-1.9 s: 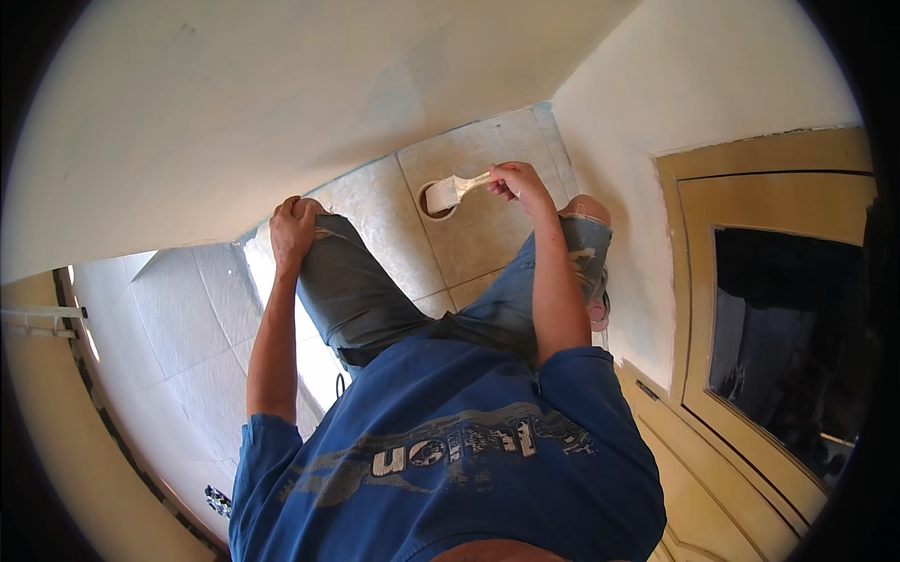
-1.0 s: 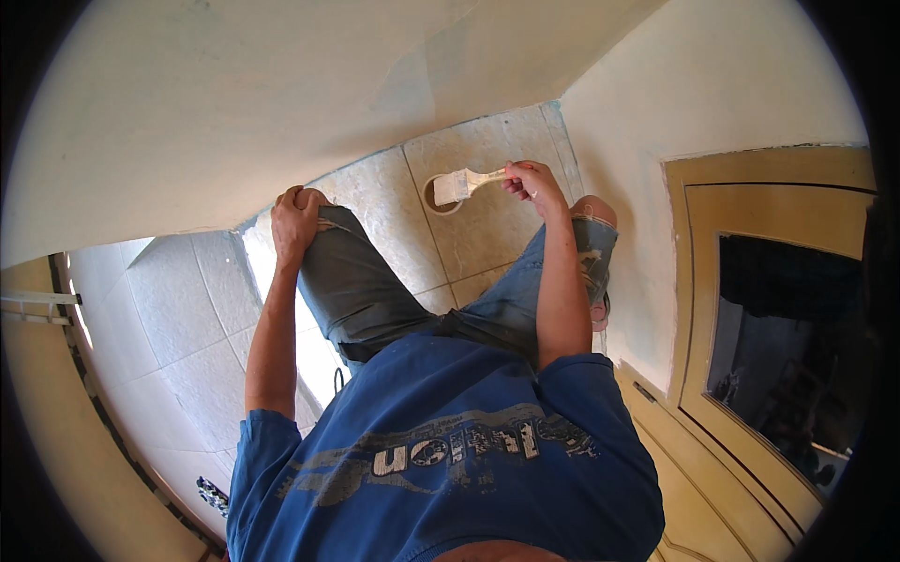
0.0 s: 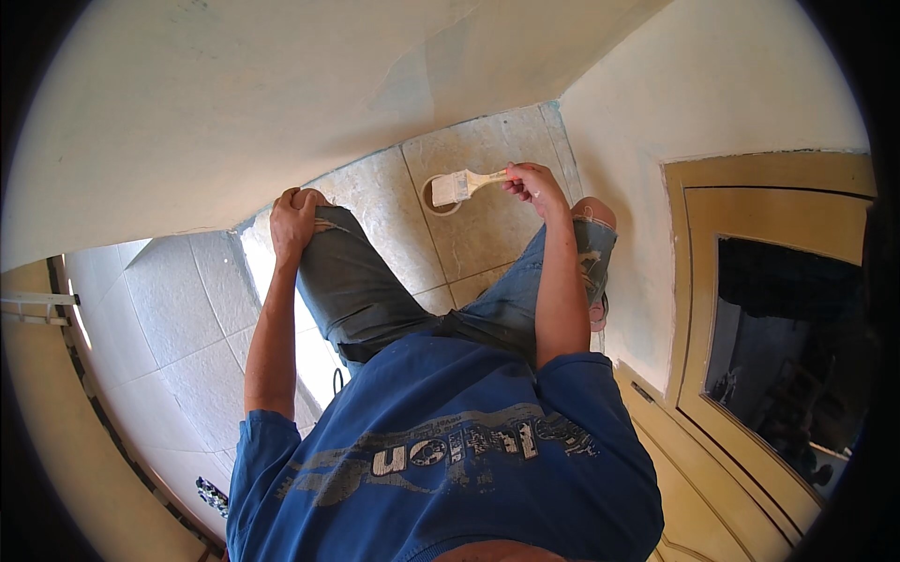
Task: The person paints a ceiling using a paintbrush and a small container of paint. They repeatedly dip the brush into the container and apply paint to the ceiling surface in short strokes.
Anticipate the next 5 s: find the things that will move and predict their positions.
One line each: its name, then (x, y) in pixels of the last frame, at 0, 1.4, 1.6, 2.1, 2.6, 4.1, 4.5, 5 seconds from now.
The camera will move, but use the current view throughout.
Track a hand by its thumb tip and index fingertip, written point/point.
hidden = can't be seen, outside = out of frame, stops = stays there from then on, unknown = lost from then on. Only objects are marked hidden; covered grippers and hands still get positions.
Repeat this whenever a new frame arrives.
wooden paintbrush with orange tip: (472, 181) (472, 179) (474, 180) (477, 178) (479, 145) (477, 30) (472, 130) (450, 128)
right hand: (507, 165)/(506, 176) (507, 165)/(504, 174) (508, 165)/(505, 173) (514, 164)/(510, 172) (518, 142)/(512, 151) (529, 1)/(514, 29) (490, 119)/(489, 125) (462, 126)/(457, 131)

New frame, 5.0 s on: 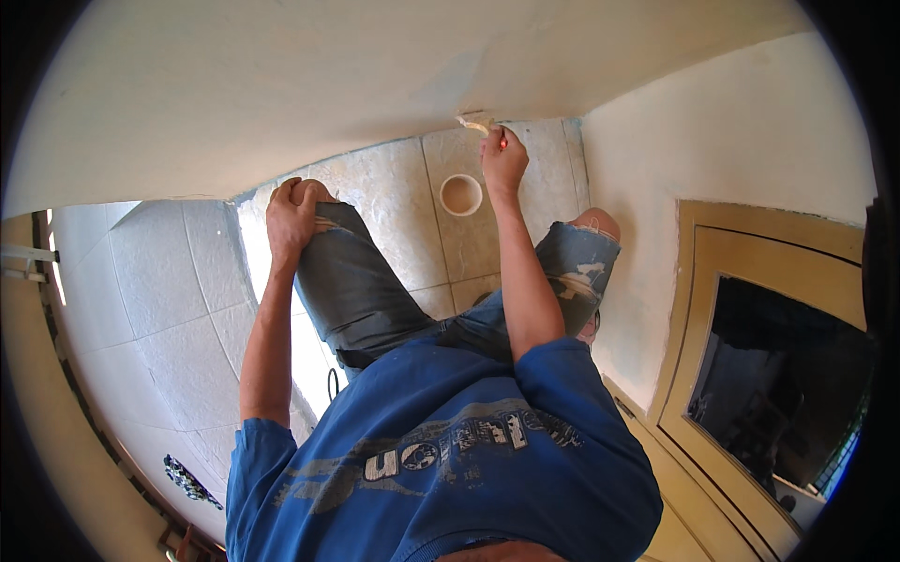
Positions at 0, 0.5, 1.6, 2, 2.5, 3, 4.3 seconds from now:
wooden paintbrush with orange tip: (482, 128) (539, 60) (492, 132) (471, 133) (490, 79) (537, 68) (582, 37)
right hand: (496, 128)/(489, 131) (571, 49)/(554, 78) (500, 129)/(500, 133) (480, 132)/(476, 141) (510, 65)/(500, 88) (588, 48)/(570, 70) (620, 17)/(603, 38)

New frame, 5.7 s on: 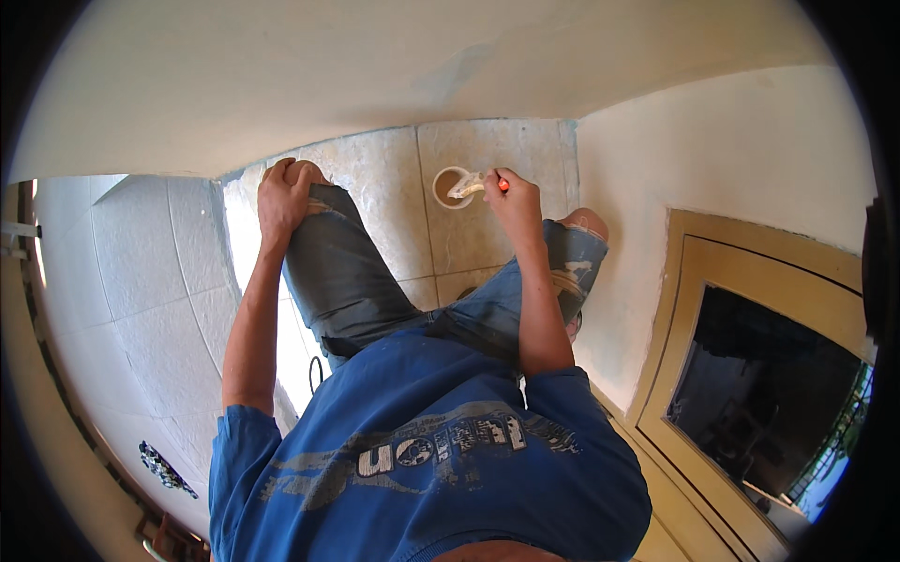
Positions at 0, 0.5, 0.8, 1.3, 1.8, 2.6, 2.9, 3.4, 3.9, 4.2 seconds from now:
wooden paintbrush with orange tip: (474, 185) (463, 187) (465, 187) (470, 188) (478, 194) (482, 195) (479, 195) (477, 196) (432, 194) (424, 194)
small round paint container: (453, 188) (453, 188) (453, 188) (453, 188) (453, 188) (453, 188) (452, 187) (450, 188) (404, 189) (396, 189)
right hand: (489, 174)/(490, 178) (467, 178)/(471, 180) (472, 176)/(474, 178) (488, 180)/(484, 183) (502, 194)/(494, 195) (509, 199)/(499, 196) (506, 197)/(497, 196) (501, 199)/(494, 197) (458, 196)/(452, 193) (443, 198)/(444, 196)

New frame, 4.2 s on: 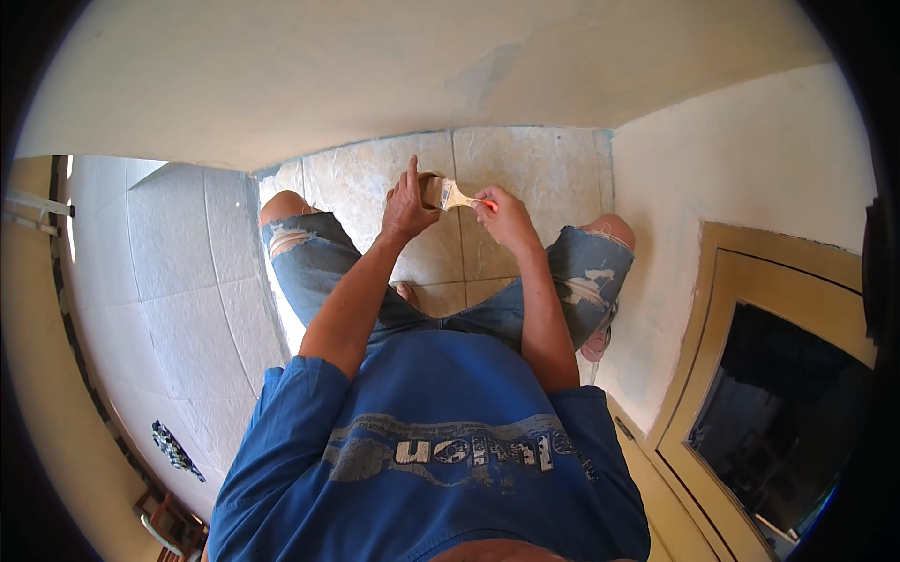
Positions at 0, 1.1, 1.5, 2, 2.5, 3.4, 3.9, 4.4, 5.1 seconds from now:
wooden paintbrush with orange tip: (458, 198) (458, 193) (459, 194) (465, 193) (478, 181) (494, 138) (504, 80) (520, 46) (494, 147)
left hand: (438, 214)/(412, 156) (333, 169)/(318, 166) (337, 166)/(322, 162) (339, 164)/(325, 161) (342, 162)/(329, 159) stops
right hand: (478, 203)/(478, 201) (484, 198)/(482, 198) (485, 201)/(484, 195) (493, 198)/(490, 196) (511, 191)/(505, 197) (500, 146)/(501, 150) (532, 72)/(517, 94) (552, 17)/(537, 45) (506, 140)/(505, 147)

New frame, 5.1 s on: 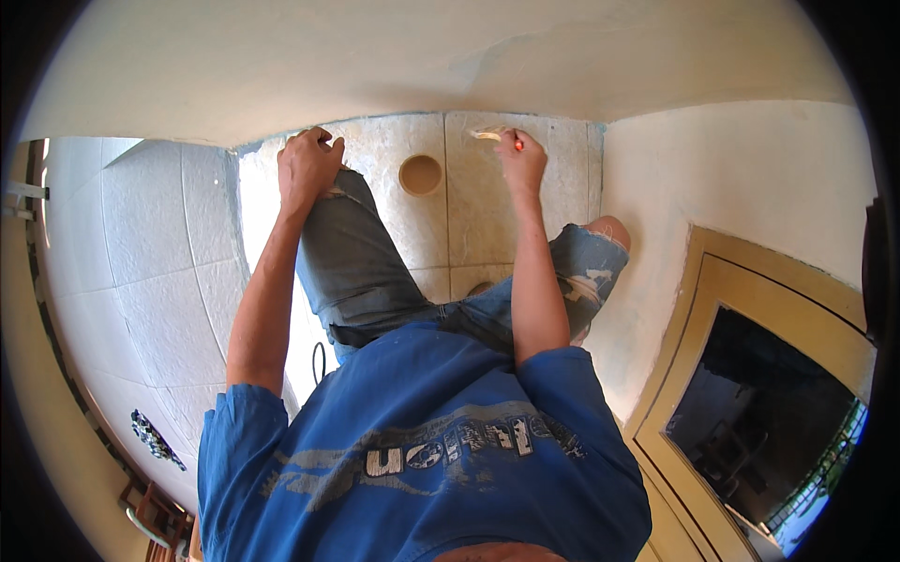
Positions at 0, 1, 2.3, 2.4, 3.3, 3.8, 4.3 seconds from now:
wooden paintbrush with orange tip: (494, 135) (536, 62) (510, 104) (522, 93) (530, 125) (474, 125) (494, 91)
right hand: (508, 130)/(504, 136) (571, 47)/(551, 68) (528, 98)/(523, 111) (545, 83)/(536, 98) (556, 126)/(545, 127) (486, 125)/(480, 129) (519, 87)/(507, 93)

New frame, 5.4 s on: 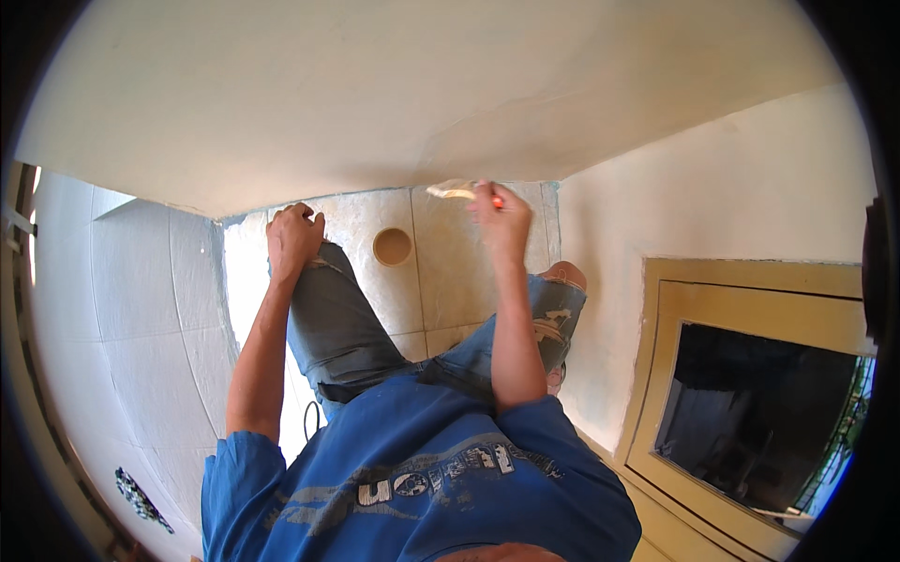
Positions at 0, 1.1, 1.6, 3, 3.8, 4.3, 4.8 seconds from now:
wooden paintbrush with orange tip: (461, 192) (555, 41) outside (435, 164) (495, 162) (453, 189) (473, 134)
right hand: (484, 181)/(475, 193) outside/(580, 39) unknown

